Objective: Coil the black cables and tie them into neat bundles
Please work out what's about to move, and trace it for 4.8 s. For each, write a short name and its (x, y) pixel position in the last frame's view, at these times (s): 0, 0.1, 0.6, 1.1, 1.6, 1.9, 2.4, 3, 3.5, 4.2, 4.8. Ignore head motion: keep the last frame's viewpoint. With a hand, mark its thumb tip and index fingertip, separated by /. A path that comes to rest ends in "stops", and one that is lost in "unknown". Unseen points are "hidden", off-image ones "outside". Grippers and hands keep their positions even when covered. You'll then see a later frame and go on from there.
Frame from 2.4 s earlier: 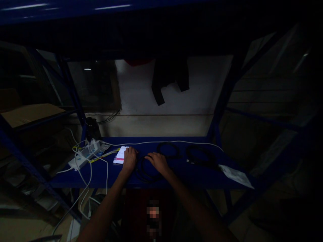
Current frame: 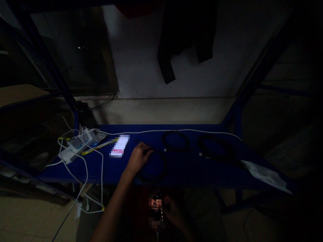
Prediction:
left hand: (152, 150)/(153, 148) (152, 150)/(153, 147) (150, 150)/(153, 148) (148, 150)/(153, 147) (149, 149)/(153, 148) (148, 148)/(151, 149) (149, 150)/(149, 151) (148, 152)/(150, 149) (149, 151)/(151, 149) (148, 151)/(152, 150) (147, 155)/(152, 148)
right hand: (161, 203)/(163, 203) (162, 200)/(163, 199) (165, 182)/(163, 183) (160, 155)/(162, 148) (151, 151)/(149, 146) (151, 150)/(149, 148) (152, 149)/(149, 149) (151, 150)/(150, 149) (151, 150)/(150, 150) (154, 147)/(150, 149) (153, 148)/(151, 149)

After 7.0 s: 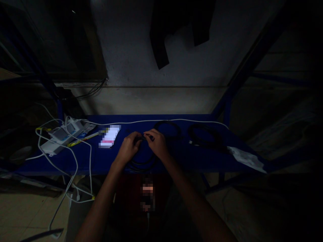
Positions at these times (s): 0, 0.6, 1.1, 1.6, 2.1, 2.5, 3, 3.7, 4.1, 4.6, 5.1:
right hand: (146, 135)/(143, 134) (144, 136)/(140, 138) (143, 135)/(143, 142) (145, 135)/(143, 139) (145, 134)/(144, 140) (143, 135)/(144, 142) (144, 137)/(140, 136) (143, 138)/(141, 138) stops

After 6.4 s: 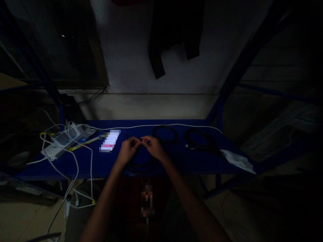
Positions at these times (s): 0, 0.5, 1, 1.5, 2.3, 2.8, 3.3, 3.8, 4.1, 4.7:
left hand: (141, 142)/(141, 144) (140, 141)/(140, 142) (139, 140)/(139, 141) (142, 142)/(140, 141) (140, 142)/(140, 142) (145, 172)/(148, 172) (143, 214)/(154, 205) (128, 196)/(134, 189) (132, 168)/(138, 164) (144, 144)/(144, 140)
right hand: (143, 142)/(140, 139) (143, 141)/(142, 142) (141, 144)/(140, 143) (141, 144)/(139, 144) (142, 142)/(140, 139) (142, 142)/(141, 143) (143, 145)/(142, 146) (143, 144)/(142, 145) (143, 143)/(142, 144) (142, 140)/(144, 141)

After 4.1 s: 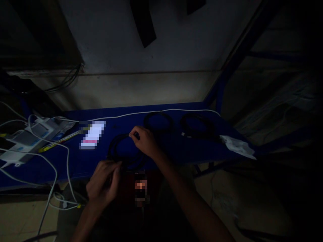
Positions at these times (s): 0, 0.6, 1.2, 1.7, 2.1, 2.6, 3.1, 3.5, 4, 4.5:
left hand: (117, 169)/(122, 164) (133, 136)/(134, 132) (133, 133)/(132, 134) (132, 134)/(132, 134) stops

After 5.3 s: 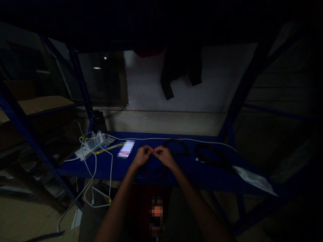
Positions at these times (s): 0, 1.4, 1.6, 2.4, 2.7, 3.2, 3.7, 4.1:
coiled black cable: (153, 167) (153, 167) (153, 167) (173, 141) (174, 147) (177, 147) (181, 148) (183, 146)
coiled black cable: (210, 154) (210, 154) (210, 154) (210, 154) (210, 154) (213, 157) (214, 157) (225, 126)
left hand: (153, 150)/(154, 152) (156, 165)/(154, 159) (157, 188)/(156, 173) (187, 155)/(180, 151) (184, 157)/(180, 153) (186, 155)/(181, 153) (193, 157)/(188, 148) (167, 152)/(167, 144)
right hand: (154, 152)/(154, 153) (153, 152)/(153, 153) (153, 153)/(153, 153) (175, 133)/(176, 134) (179, 141)/(180, 141) (207, 162)/(209, 160) (215, 157)/(215, 159) (233, 125)/(232, 128)

